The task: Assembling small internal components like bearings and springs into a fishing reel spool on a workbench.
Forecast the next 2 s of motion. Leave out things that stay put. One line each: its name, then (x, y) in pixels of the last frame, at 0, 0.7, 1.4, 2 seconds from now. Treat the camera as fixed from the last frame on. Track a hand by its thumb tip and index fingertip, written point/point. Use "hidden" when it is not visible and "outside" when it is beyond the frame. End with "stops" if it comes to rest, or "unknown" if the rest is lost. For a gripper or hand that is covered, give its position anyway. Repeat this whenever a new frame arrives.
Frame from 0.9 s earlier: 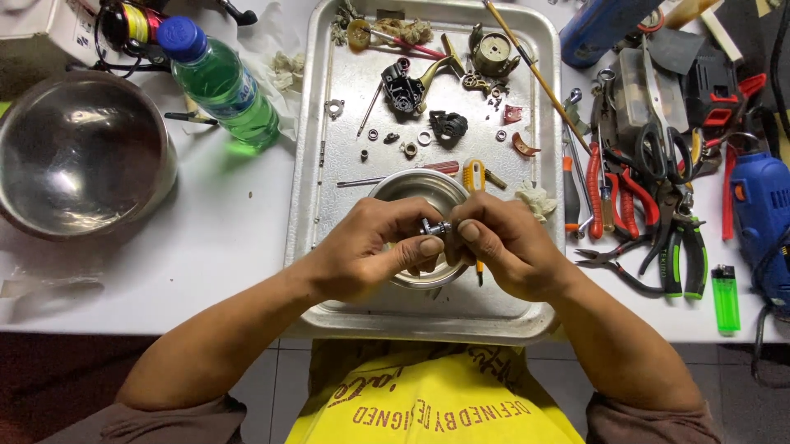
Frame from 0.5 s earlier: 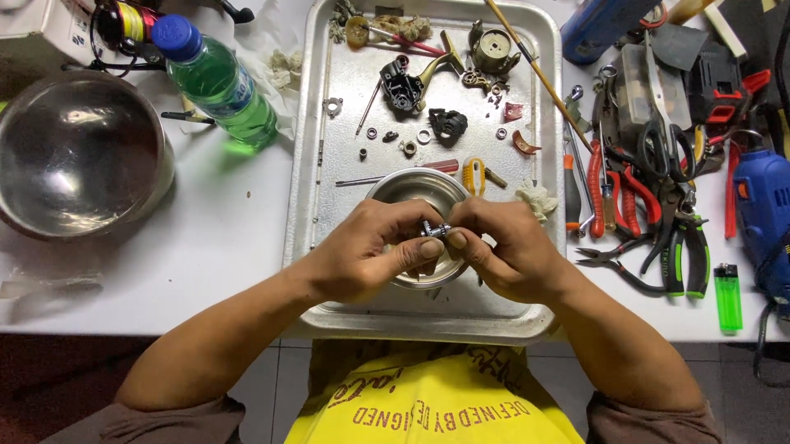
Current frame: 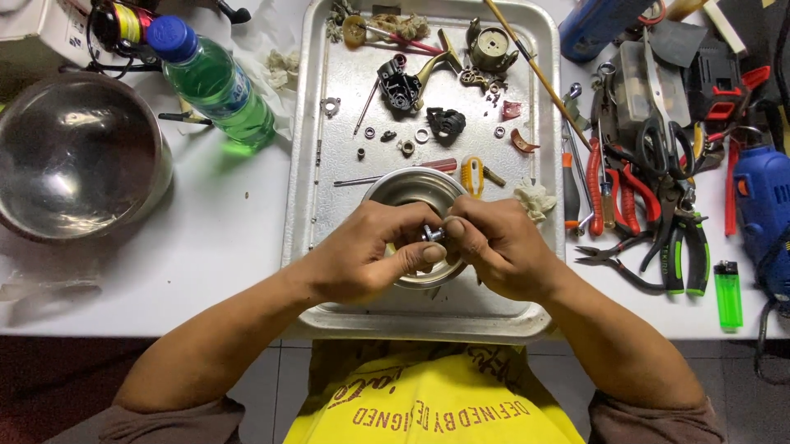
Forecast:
left hand: (440, 242)/(450, 238) (433, 233)/(448, 247) (439, 240)/(445, 244) (431, 229)/(443, 247)

